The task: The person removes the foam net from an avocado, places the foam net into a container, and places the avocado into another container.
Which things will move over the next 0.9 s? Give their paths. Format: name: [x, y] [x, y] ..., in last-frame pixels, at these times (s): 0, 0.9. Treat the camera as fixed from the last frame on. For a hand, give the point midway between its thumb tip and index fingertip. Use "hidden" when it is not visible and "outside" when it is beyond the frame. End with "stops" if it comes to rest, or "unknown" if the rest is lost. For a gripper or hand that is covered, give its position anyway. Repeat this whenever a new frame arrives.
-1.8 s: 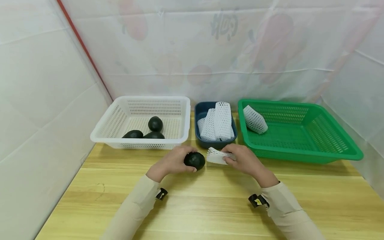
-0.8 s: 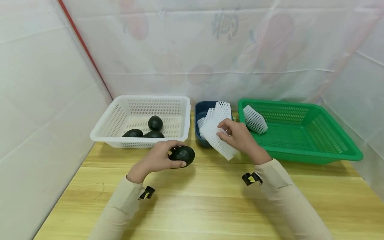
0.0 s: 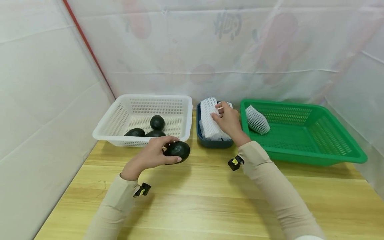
white foam net: [211, 118] [201, 120]

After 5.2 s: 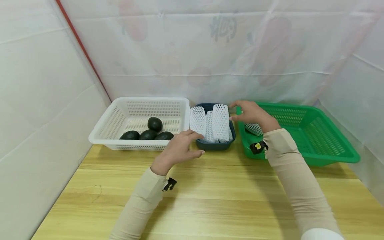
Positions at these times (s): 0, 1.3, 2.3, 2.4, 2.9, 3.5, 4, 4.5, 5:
dark green avocado: [254, 128] [254, 128] [255, 124] [254, 124] [255, 123] [257, 115] stops
white foam net: [253, 127] [253, 127] [252, 122] [252, 122] [252, 122] [254, 113] stops
left hand: [207, 147] [228, 154] [233, 162] [233, 163] [233, 165] [234, 158] [233, 158] [224, 156] [218, 156]
right hand: [234, 112] [255, 113] [255, 118] [255, 118] [255, 119] [259, 111] stops

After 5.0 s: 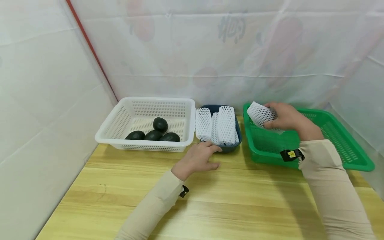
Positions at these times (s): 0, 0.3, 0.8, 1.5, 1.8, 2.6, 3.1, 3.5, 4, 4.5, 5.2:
dark green avocado: [266, 117] [262, 121] [255, 128] [241, 138] [235, 142] [224, 153] [220, 158] [216, 161] [215, 162] [218, 162] [220, 163]
white foam net: [262, 115] [259, 119] [252, 126] [238, 137] [231, 142] [221, 153] [217, 158] [213, 160] [212, 161] [216, 162] [218, 162]
left hand: [223, 159] [220, 159] [214, 160] [207, 163] [205, 164] [195, 166] [188, 165] [183, 165] [181, 165] [184, 164] [201, 163]
right hand: [268, 115] [266, 119] [259, 127] [245, 138] [239, 142] [228, 153] [224, 159] [220, 161] [219, 162] [222, 159] [228, 164]

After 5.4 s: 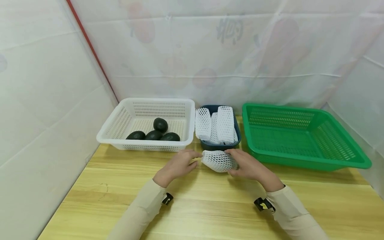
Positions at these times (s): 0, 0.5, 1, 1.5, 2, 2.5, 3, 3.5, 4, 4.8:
dark green avocado: [220, 161] [221, 162] [221, 162] [217, 162] [214, 163] [214, 163] [210, 162] [207, 163] [207, 164] [208, 168]
white foam net: [218, 161] [220, 161] [219, 162] [218, 162] [217, 163] [217, 163] [218, 162] [220, 164] [220, 164] [218, 169]
left hand: [202, 160] [206, 158] [207, 159] [206, 165] [204, 164] [204, 165] [203, 165] [205, 164] [203, 164] [211, 170]
right hand: [230, 163] [234, 163] [233, 163] [234, 164] [234, 164] [234, 164] [237, 166] [241, 166] [240, 166] [225, 170]

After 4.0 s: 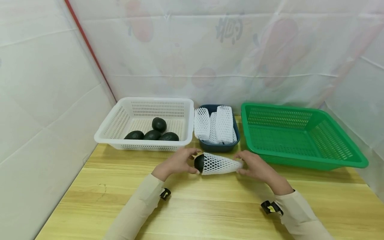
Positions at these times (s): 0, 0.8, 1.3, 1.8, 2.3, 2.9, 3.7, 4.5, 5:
dark green avocado: [206, 163] [207, 168] [206, 167] [200, 165] [202, 165] [202, 164] [196, 167] [189, 165] [186, 163]
white foam net: [220, 164] [218, 169] [217, 169] [217, 167] [216, 167] [213, 168] [224, 162] [223, 137] [213, 124]
left hand: [203, 164] [210, 170] [210, 169] [205, 168] [207, 167] [208, 167] [199, 168] [193, 167] [190, 166]
right hand: [239, 166] [224, 170] [224, 169] [226, 167] [222, 167] [219, 167] [229, 163] [226, 131] [221, 115]

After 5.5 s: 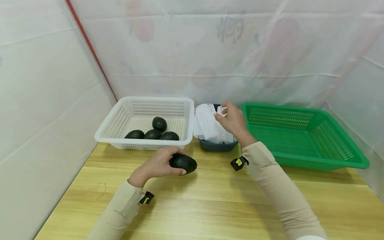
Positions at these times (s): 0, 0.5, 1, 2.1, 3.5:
dark green avocado: [184, 163] [183, 159] [181, 149] [168, 129] [159, 133]
left hand: [188, 166] [188, 160] [184, 149] [170, 128] [168, 132]
right hand: [221, 109] [221, 117] [218, 127] [200, 136] [199, 140]

